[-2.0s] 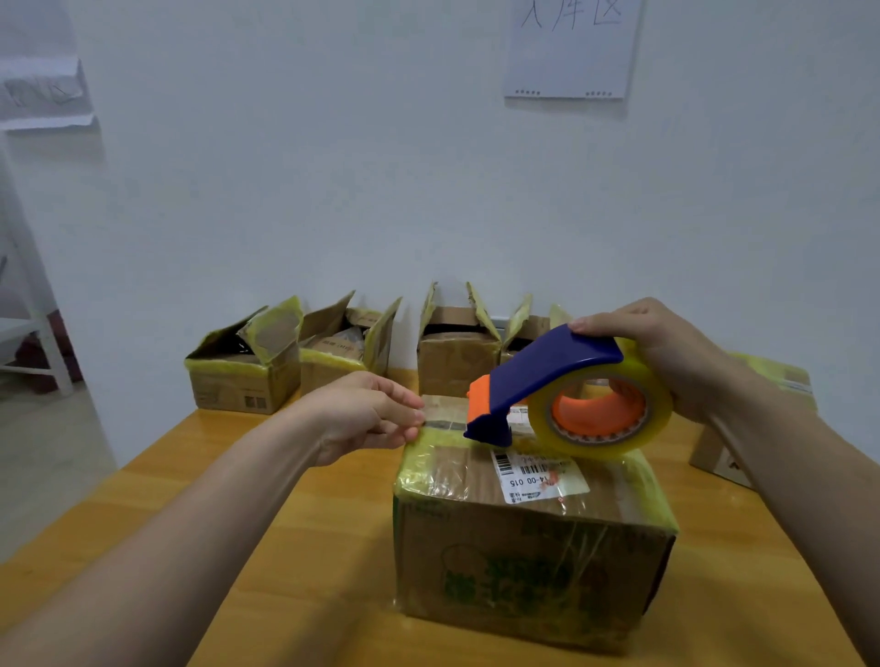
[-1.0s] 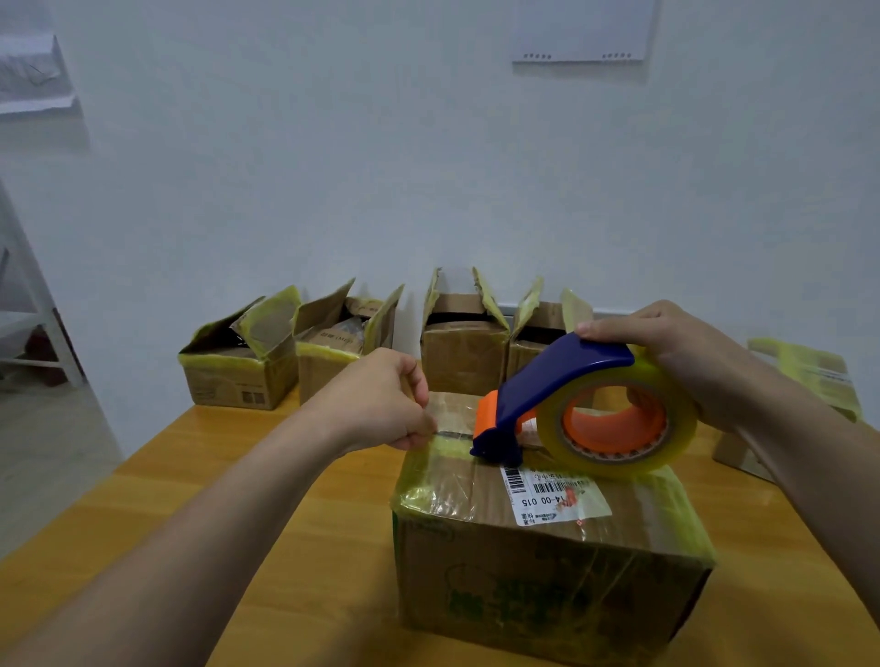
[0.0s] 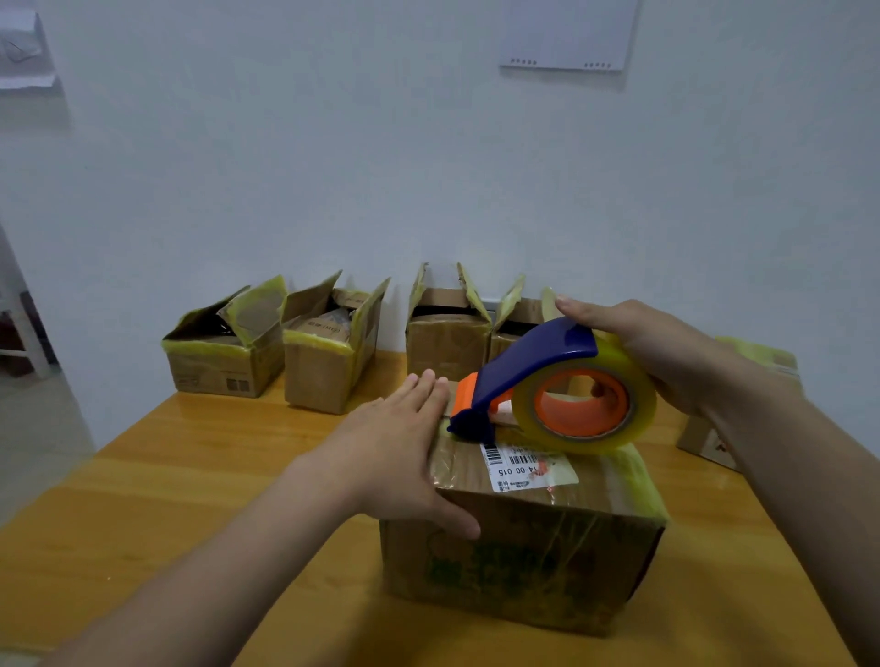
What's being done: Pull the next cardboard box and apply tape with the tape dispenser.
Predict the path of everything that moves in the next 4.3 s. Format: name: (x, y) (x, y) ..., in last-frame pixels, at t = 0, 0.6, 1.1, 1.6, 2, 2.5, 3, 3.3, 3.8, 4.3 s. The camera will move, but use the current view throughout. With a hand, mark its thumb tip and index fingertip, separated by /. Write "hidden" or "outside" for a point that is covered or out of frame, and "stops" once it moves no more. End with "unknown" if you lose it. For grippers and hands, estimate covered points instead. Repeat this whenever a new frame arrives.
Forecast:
blue and orange tape dispenser: (557, 385) (641, 390) (636, 398) (636, 400) (695, 419) (667, 412) (668, 417) (669, 423) (681, 428) (718, 439)
cardboard box with green print and white label: (523, 516) (516, 516) (518, 518) (513, 516) (513, 517) (498, 512) (459, 505) stops
left hand: (481, 526)/(455, 367) (477, 523)/(453, 374) (569, 535)/(519, 391) (566, 522)/(520, 394) (563, 524)/(519, 394) (587, 528)/(553, 395) (530, 516)/(517, 393) (548, 516)/(516, 393) (603, 529)/(555, 398) (625, 531)/(557, 400)
right hand: (557, 301)/(543, 349) (624, 310)/(626, 352) (626, 312)/(619, 347) (649, 329)/(628, 350) (714, 347)/(691, 370) (676, 337)/(663, 366) (683, 342)/(663, 369) (694, 351)/(671, 381) (709, 361)/(691, 392) (742, 372)/(716, 392)

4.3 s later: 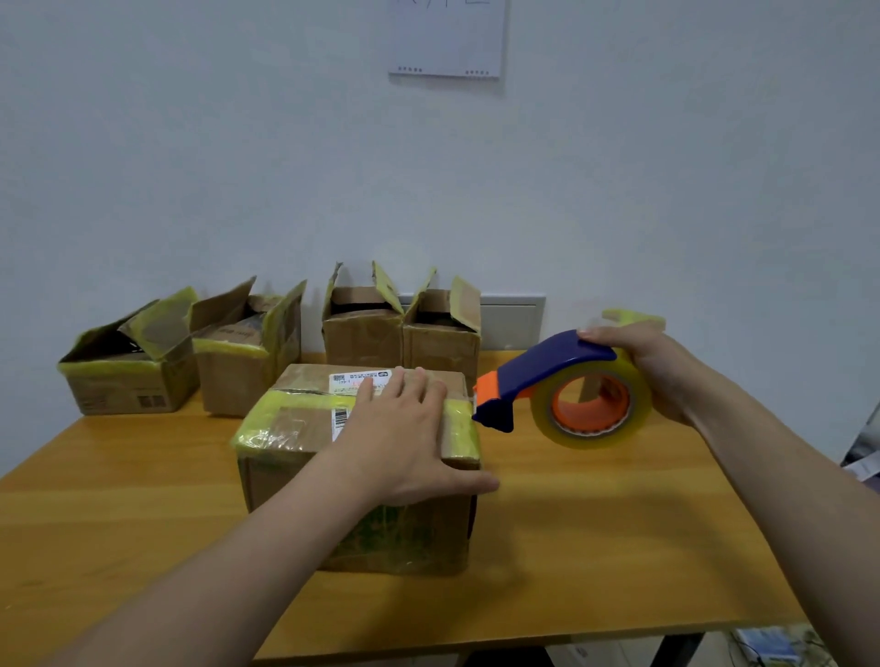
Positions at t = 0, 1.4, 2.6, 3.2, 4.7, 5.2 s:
blue and orange tape dispenser: (567, 388) (547, 415) (517, 356) (510, 335) (464, 344) (521, 357)
left hand: (496, 473)/(448, 374) (492, 476)/(492, 388) (491, 452)/(459, 374) (502, 458)/(483, 397) (365, 389)/(330, 351) (481, 485)/(412, 384)
right hand: (576, 330)/(565, 350) (514, 371)/(565, 393) (535, 309)/(526, 338) (540, 284)/(520, 316) (509, 296)/(480, 309) (559, 302)/(534, 320)

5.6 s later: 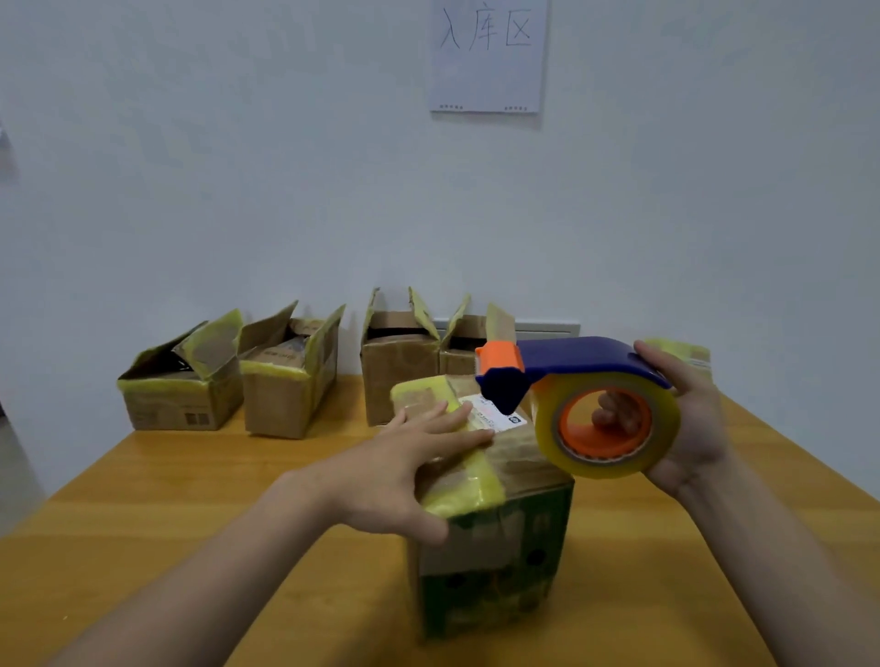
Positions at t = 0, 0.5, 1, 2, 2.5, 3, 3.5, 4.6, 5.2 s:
blue and orange tape dispenser: (587, 399) (570, 403) (543, 417) (533, 429) (531, 432) (569, 436) (554, 432) (555, 442) (578, 444)
cardboard box with green print and white label: (481, 502) (455, 490) stops
left hand: (446, 528)/(496, 424) (433, 416)/(443, 386) (413, 411)/(463, 415) (436, 426)/(444, 428) (420, 428)/(424, 423) (391, 451)/(394, 449) (401, 459)/(403, 456) (440, 439)/(451, 404) (446, 462)/(459, 417)
right hand: (628, 345)/(596, 364) (621, 356)/(603, 384) (602, 378)/(582, 388) (602, 392)/(567, 403) (594, 395)/(551, 404) (615, 393)/(582, 409) (580, 390)/(556, 403) (573, 405)/(557, 428) (605, 402)/(587, 426)

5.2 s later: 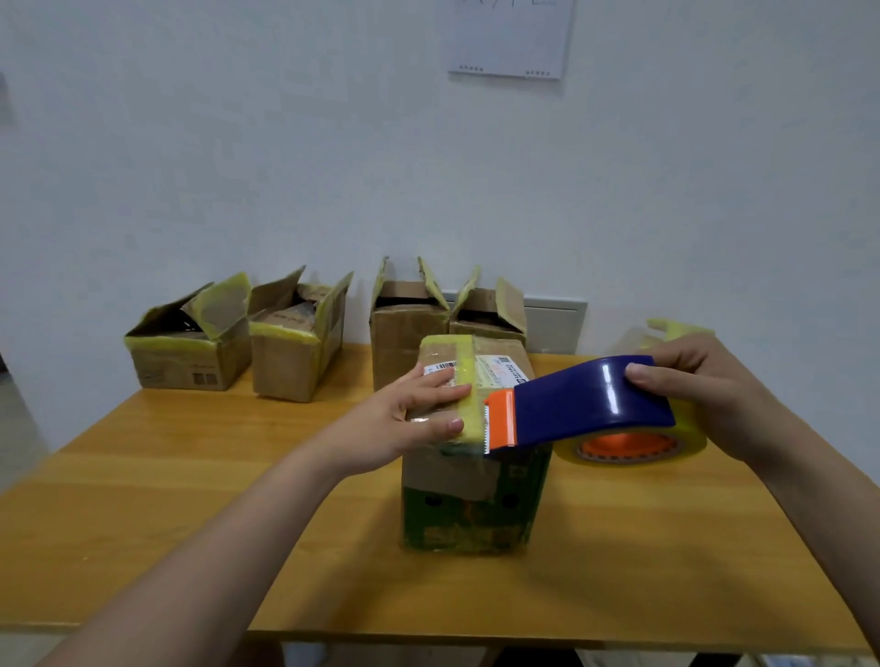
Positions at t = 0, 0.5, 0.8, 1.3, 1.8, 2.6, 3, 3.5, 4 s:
blue and orange tape dispenser: (600, 408) (621, 412) (629, 420) (692, 433) (701, 432) (637, 456) (633, 394) (537, 309) (503, 331)
cardboard box with green print and white label: (472, 448) (476, 448) (477, 450) (487, 450) (495, 451) (485, 452) (490, 450) (473, 440) (470, 439)
left hand: (463, 424)/(476, 383) (504, 404)/(507, 379) (498, 409)/(517, 383) (506, 408)/(525, 388) (558, 413)/(524, 407) (541, 415)/(513, 401) (565, 422)/(539, 367) (528, 412)/(465, 344) (452, 414)/(435, 349)
right hand: (629, 368)/(608, 392) (642, 371)/(625, 401) (666, 378)/(641, 409) (723, 386)/(708, 424) (720, 389)/(695, 409) (617, 436)/(643, 441) (644, 355)/(663, 402) (580, 274)/(568, 301) (540, 296)/(515, 317)

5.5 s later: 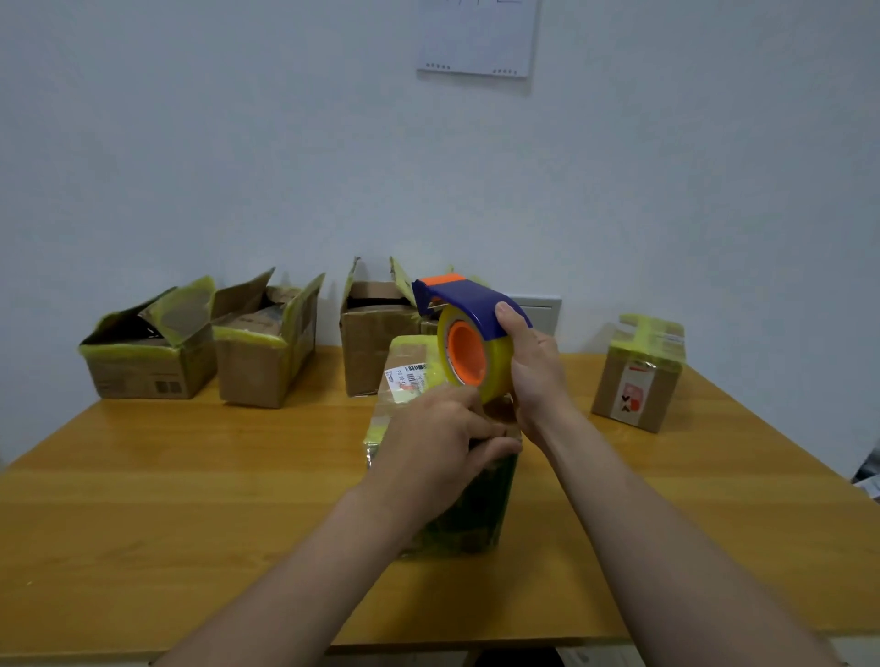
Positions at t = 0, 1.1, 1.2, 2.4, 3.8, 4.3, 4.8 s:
blue and orange tape dispenser: (470, 334) (476, 334) (472, 333) (475, 333) (491, 328) (528, 314) (521, 311)
cardboard box with green print and white label: (443, 451) (441, 449) (439, 449) (443, 448) (441, 439) (423, 444) (410, 463)
left hand: (521, 439)/(505, 431) (450, 455)/(466, 413) (427, 440)/(446, 407) (436, 450)/(437, 426) (532, 470)/(480, 432) (474, 448)/(442, 407) (362, 407)/(391, 386)
right hand: (498, 306)/(476, 326) (501, 307)/(481, 327) (499, 307)/(479, 326) (504, 307)/(483, 325) (531, 308)/(502, 314) (571, 289)/(548, 293) (564, 283)/(538, 290)

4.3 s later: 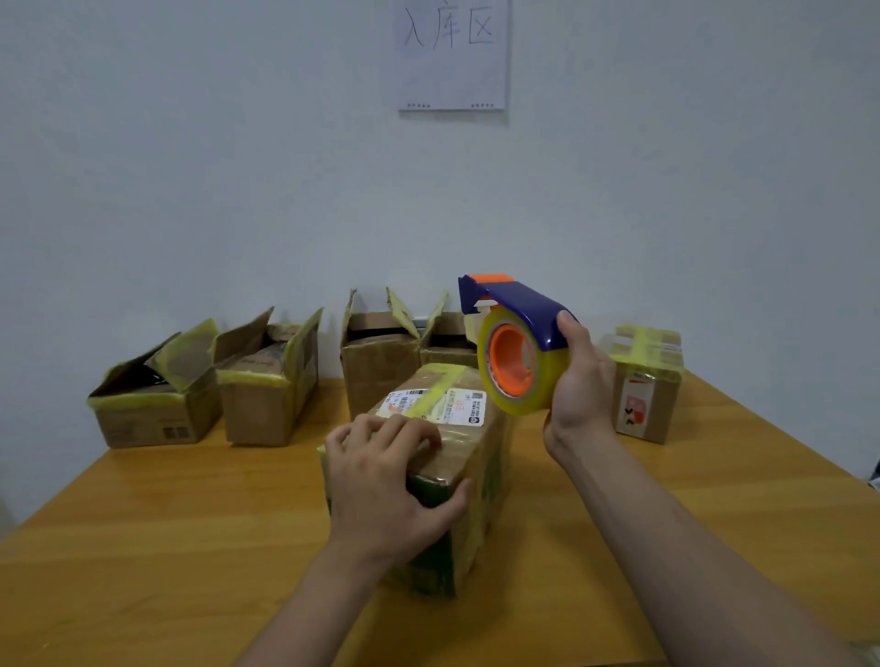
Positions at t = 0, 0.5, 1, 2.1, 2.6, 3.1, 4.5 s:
blue and orange tape dispenser: (520, 341) (512, 340) (515, 350) (503, 376) (500, 404) (552, 410) (527, 407)
cardboard box with green print and white label: (426, 477) (415, 497) (447, 484) (422, 470) stops
left hand: (476, 478)/(443, 439) (364, 445)/(391, 422) (438, 498)/(452, 441) (397, 383)/(416, 384) (386, 401)/(388, 411) (371, 434)/(370, 438) (365, 437)/(361, 441)
right hand: (559, 314)/(537, 320) (551, 310)/(526, 318) (556, 313)/(528, 323) (543, 339)/(507, 349) (539, 359)/(529, 398) (563, 370)/(551, 393) (527, 375)/(517, 384)

